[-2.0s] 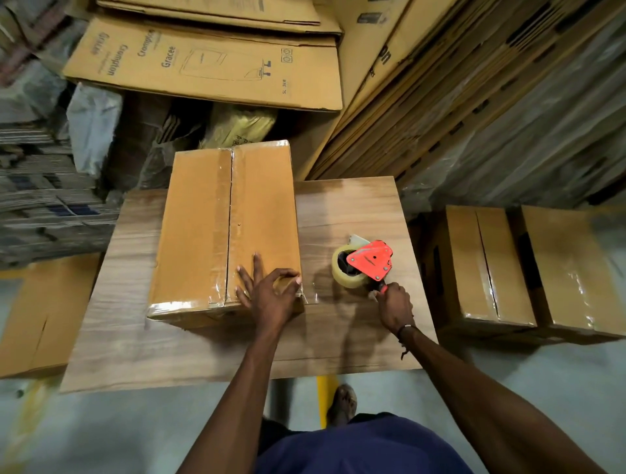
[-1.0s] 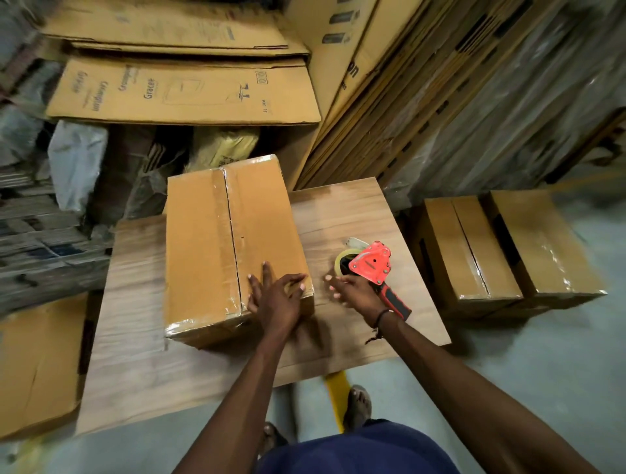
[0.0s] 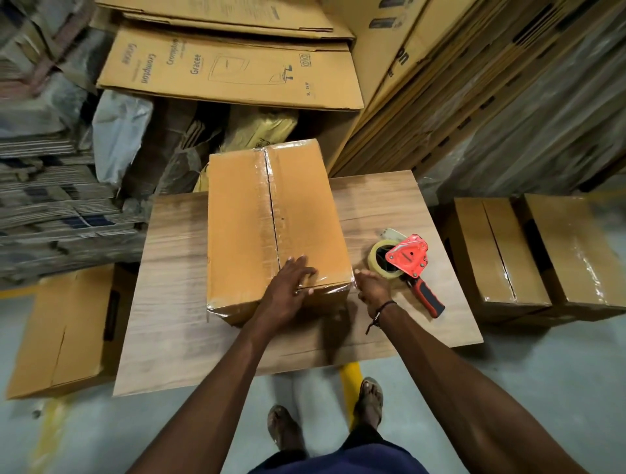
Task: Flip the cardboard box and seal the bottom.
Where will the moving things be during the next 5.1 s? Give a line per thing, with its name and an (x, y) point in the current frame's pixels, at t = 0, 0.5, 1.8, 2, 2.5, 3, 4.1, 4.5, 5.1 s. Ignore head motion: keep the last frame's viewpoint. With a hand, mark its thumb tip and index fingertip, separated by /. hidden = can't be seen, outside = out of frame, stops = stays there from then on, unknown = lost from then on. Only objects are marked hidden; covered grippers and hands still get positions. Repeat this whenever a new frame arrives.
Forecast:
left hand: (309, 291)/(314, 271) (278, 293)/(284, 286) (236, 309)/(247, 284) (222, 313)/(243, 286) (210, 318)/(239, 287) (204, 317)/(219, 293) (211, 307)/(214, 287) (258, 284)/(201, 277) (244, 290)/(208, 289)
right hand: (356, 274)/(358, 275) (301, 292)/(300, 286) (330, 290)/(318, 275) (342, 287)/(319, 273) (346, 285)/(328, 279) (359, 286)/(328, 269) (351, 283)/(329, 273) (304, 283)/(335, 255) (313, 277)/(347, 256)

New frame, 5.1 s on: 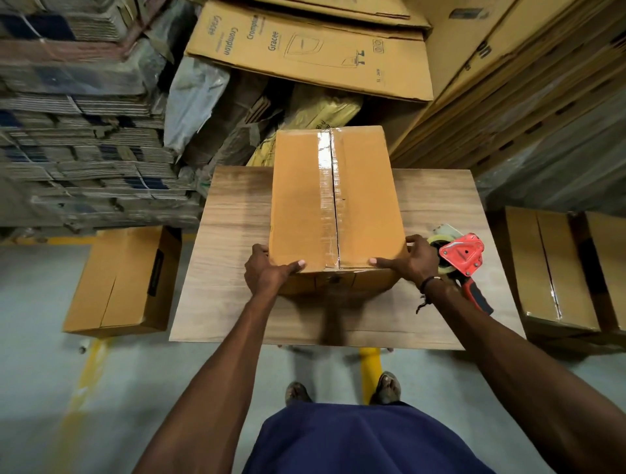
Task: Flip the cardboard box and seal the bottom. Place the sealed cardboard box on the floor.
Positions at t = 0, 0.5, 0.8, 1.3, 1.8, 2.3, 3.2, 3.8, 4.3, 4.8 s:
brown cardboard box with taped edges: (335, 207) (335, 206) (335, 207) (333, 207) (336, 203) (336, 202) (623, 257) outside outside outside
left hand: (304, 261)/(269, 255) (321, 264)/(271, 253) (295, 269)/(270, 256) (290, 254)/(272, 237) (297, 196)/(282, 197) (298, 187)/(283, 182) (553, 177)/(530, 136) outside outside outside
right hand: (372, 259)/(404, 244) (356, 259)/(401, 244) (371, 260)/(404, 243) (374, 253)/(402, 240) (377, 193)/(388, 196) (383, 186)/(388, 183) outside outside outside outside

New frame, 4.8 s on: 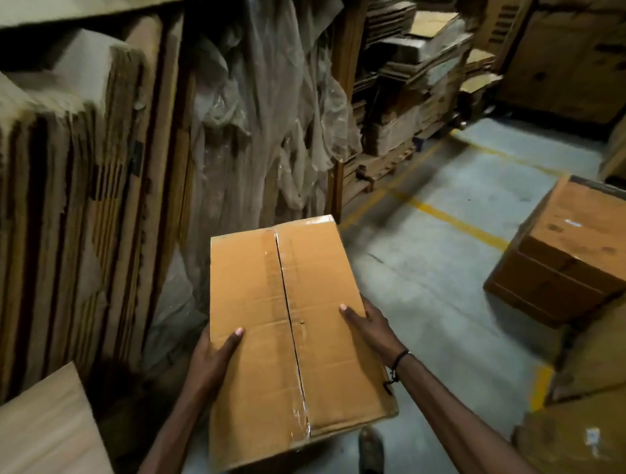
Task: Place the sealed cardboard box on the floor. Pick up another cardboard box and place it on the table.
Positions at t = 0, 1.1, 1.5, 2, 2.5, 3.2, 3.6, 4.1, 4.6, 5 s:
brown cardboard box with taped edges: (292, 334) (260, 334) (252, 331) (261, 327) stops
left hand: (240, 328)/(223, 319) (231, 344)/(215, 352) (223, 349)/(210, 352) (232, 340)/(217, 345) (223, 339)/(209, 341) (129, 442)/(112, 447) outside unknown
right hand: (342, 303)/(348, 293) (286, 314)/(295, 312) (277, 307)/(285, 309) (288, 308)/(294, 307) (283, 298)/(292, 294) (188, 348)/(188, 349) outside unknown

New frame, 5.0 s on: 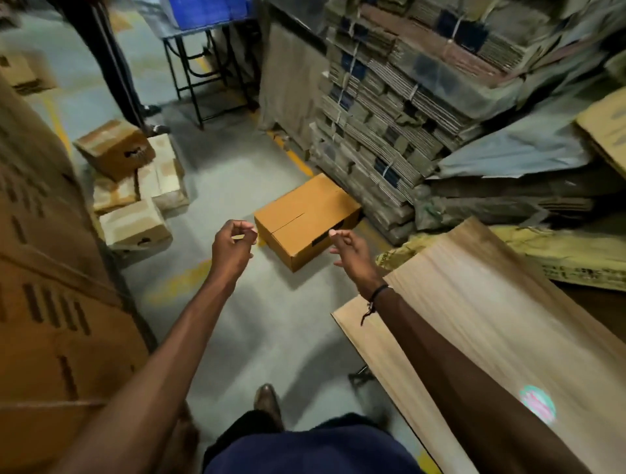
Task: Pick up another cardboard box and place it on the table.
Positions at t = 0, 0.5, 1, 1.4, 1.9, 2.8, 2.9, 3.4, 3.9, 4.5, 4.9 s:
brown cardboard box with black side label: (306, 220) (306, 220) (306, 220) (306, 220) (305, 215) (290, 143) (291, 139) (346, 167) (487, 291) (559, 353) (557, 352)
left hand: (253, 230)/(252, 229) (266, 168)/(260, 169) (281, 173)/(272, 171) (289, 195)/(282, 192) (287, 201)/(286, 200) (266, 107)/(271, 110) (264, 100)/(271, 102) (308, 108)/(318, 107) (472, 215)/(475, 212) (583, 292)/(579, 270) (577, 313)/(573, 279)
right hand: (333, 232)/(331, 239) (325, 186)/(328, 191) (322, 190)/(338, 205) (314, 223)/(330, 235) (310, 225)/(323, 230) (301, 145)/(321, 155) (301, 137)/(326, 149) (353, 181)/(390, 205) (514, 336)/(537, 368) (621, 415)/outside outside

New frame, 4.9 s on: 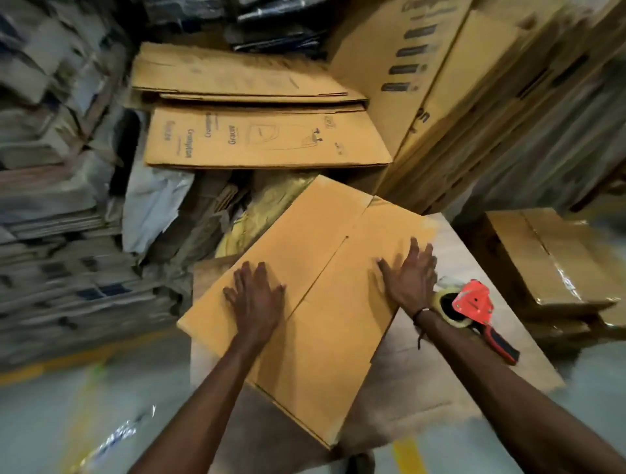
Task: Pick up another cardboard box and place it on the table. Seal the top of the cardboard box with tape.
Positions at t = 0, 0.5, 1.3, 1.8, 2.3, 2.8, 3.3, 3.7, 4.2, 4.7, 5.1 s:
brown cardboard box with black side label: (311, 298) (316, 292) (318, 306) (308, 323) (317, 305) stops
red tape dispenser with tape roll: (468, 307) (468, 307) (468, 307) (469, 307) (469, 307) (456, 298) (476, 232) (458, 187) (319, 226) (224, 272) (231, 278)
left hand: (281, 284)/(259, 265) (308, 328)/(274, 303) (245, 321)/(223, 293) (338, 305)/(323, 277) (488, 284)/(480, 266) (463, 281)/(466, 274) (446, 268)/(456, 265) (425, 217)/(441, 229) (325, 274)/(333, 267) (187, 316)/(187, 314) (149, 324)/(146, 328)
right hand: (379, 259)/(413, 241) (347, 256)/(354, 230) (378, 282)/(393, 257) (440, 278)/(451, 264) (493, 328)/(505, 321) (473, 320)/(480, 319) (508, 229)/(512, 252) (496, 179)/(489, 214) (355, 213)/(354, 251) (246, 253)/(265, 291) (250, 258)/(274, 291)

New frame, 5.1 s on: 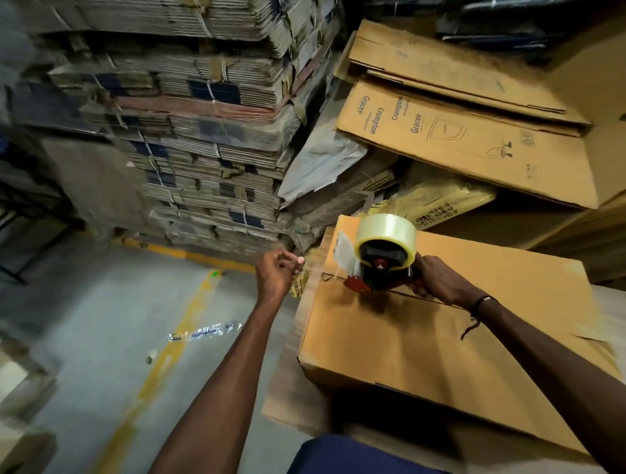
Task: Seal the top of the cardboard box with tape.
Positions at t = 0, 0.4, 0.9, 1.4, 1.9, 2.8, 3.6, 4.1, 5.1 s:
brown cardboard box with black side label: (450, 318) (450, 318) (446, 316) (449, 320) (460, 323) (463, 330) (462, 331) (479, 332) (486, 330)
red tape dispenser with tape roll: (379, 256) (374, 264) (372, 266) (365, 268) (437, 284) (456, 291) (541, 311) outside outside
left hand: (298, 261)/(296, 264) (306, 269)/(302, 272) (317, 292)/(307, 285) (340, 264)/(336, 279) (334, 270)/(318, 270) (436, 336)/(413, 294) (526, 359)/(498, 323) (588, 374)/(534, 315) outside/(588, 326)
right hand: (411, 246)/(417, 287) (404, 259)/(413, 293) (402, 262)/(412, 290) (398, 257)/(409, 288) (470, 275)/(476, 306) (493, 279)/(504, 317) (585, 305)/(590, 342) outside outside

